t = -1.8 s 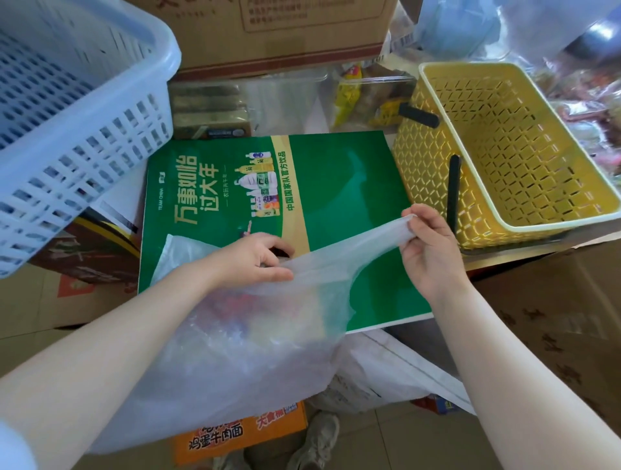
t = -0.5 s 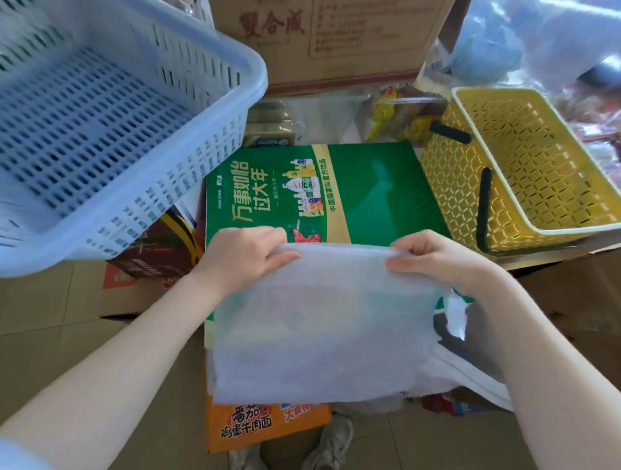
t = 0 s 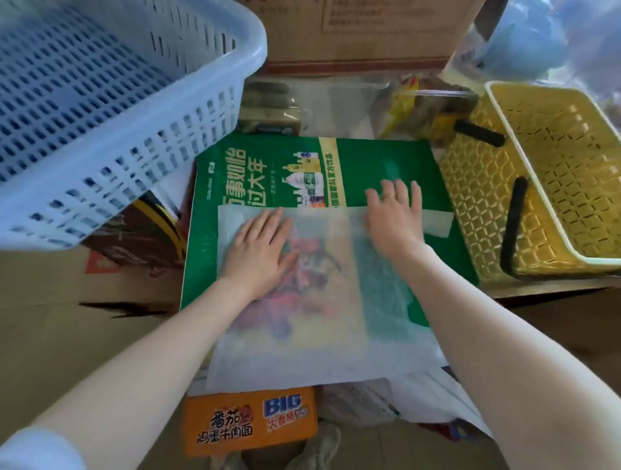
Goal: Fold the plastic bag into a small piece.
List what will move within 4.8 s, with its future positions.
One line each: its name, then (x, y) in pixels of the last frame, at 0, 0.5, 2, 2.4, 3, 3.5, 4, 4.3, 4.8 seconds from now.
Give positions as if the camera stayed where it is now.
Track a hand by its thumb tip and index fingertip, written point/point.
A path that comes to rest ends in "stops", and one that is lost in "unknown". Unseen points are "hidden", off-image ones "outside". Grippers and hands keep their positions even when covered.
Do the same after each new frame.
translucent white plastic bag: (325, 298) (326, 300) (324, 295) (320, 293) (300, 316) (294, 311) (305, 287) stops
left hand: (295, 245)/(287, 211) (294, 244)/(280, 206) (284, 344)/(311, 302) (225, 375)/(256, 313) (211, 349)/(230, 339) (197, 275)/(203, 270) (206, 246)/(196, 239) (293, 272)/(280, 242) (324, 288)/(280, 235)
right hand: (374, 209)/(372, 191) (383, 254)/(402, 226) (469, 361)/(443, 330) (313, 386)/(314, 333) (318, 383)/(320, 347) (359, 309)/(363, 302) (351, 276)/(359, 275) (344, 259)/(360, 274) (412, 274)/(410, 264)

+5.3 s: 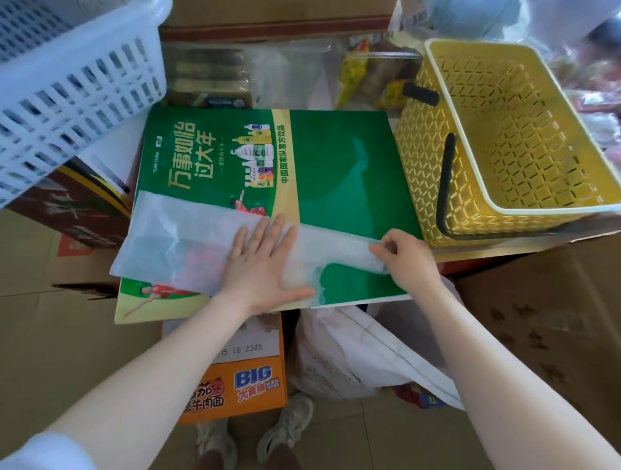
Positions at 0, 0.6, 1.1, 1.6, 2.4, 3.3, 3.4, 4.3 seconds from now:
translucent white plastic bag: (247, 250) (244, 253) (240, 252) (248, 258) (261, 273) (312, 268) stops
left hand: (313, 288)/(295, 221) (225, 242)/(242, 210) (214, 271)/(222, 218) (211, 262)/(181, 201) (268, 270)/(272, 212) (274, 260)/(279, 272) (273, 253)/(265, 275) (295, 209)/(278, 204)
right hand: (371, 243)/(382, 253) (254, 241)/(278, 208) (249, 256)/(280, 220) (296, 266)/(350, 236) (304, 273)/(316, 271) (352, 280)/(353, 299) (352, 261)/(372, 287) (345, 261)/(356, 266)

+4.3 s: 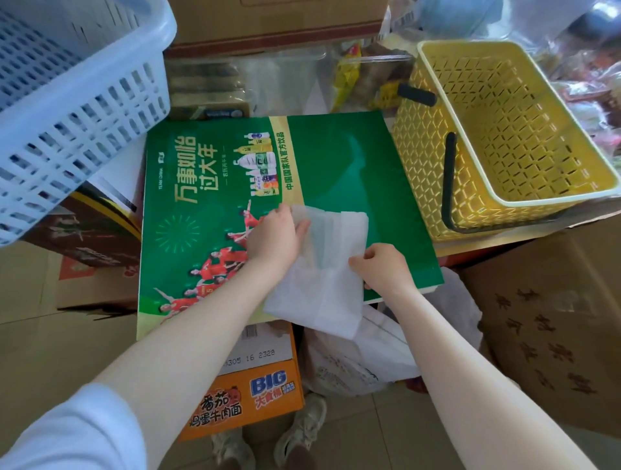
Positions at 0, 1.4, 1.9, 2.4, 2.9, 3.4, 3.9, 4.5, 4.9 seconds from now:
translucent white plastic bag: (322, 271) (280, 250) (278, 249) (281, 246) (282, 252) (282, 252) (272, 250) (267, 258) (265, 262)
left hand: (304, 215)/(286, 211) (286, 298)/(256, 249) (272, 277)/(257, 234) (268, 213)/(260, 182) (297, 216)/(303, 189) (253, 317)/(252, 284) (240, 283)/(244, 280) (232, 247)/(226, 251) (221, 262)/(239, 230)
right hand: (356, 262)/(368, 266) (288, 237)/(295, 201) (281, 260)/(301, 227) (278, 268)/(302, 228) (283, 278)/(312, 257) (288, 297)/(316, 257) (315, 283)/(306, 260) (308, 256)/(313, 278) (312, 251)/(310, 250)

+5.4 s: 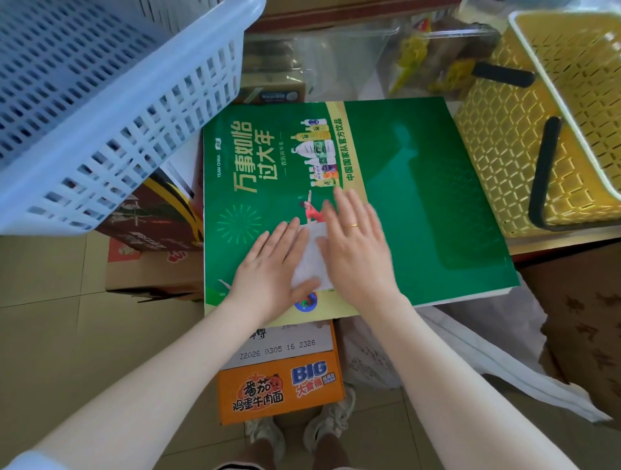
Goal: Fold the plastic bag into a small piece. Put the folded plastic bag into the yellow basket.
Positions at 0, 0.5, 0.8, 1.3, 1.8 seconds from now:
translucent white plastic bag: (316, 255) (324, 256) (330, 257) (334, 268) outside
left hand: (320, 277)/(302, 221) (318, 276)/(297, 219) (320, 281)/(294, 219) (319, 267)/(309, 225) (440, 188)/(442, 189)
right hand: (327, 237)/(333, 210) (343, 251)/(349, 214) (343, 261)/(351, 215) (358, 267)/(362, 245) outside

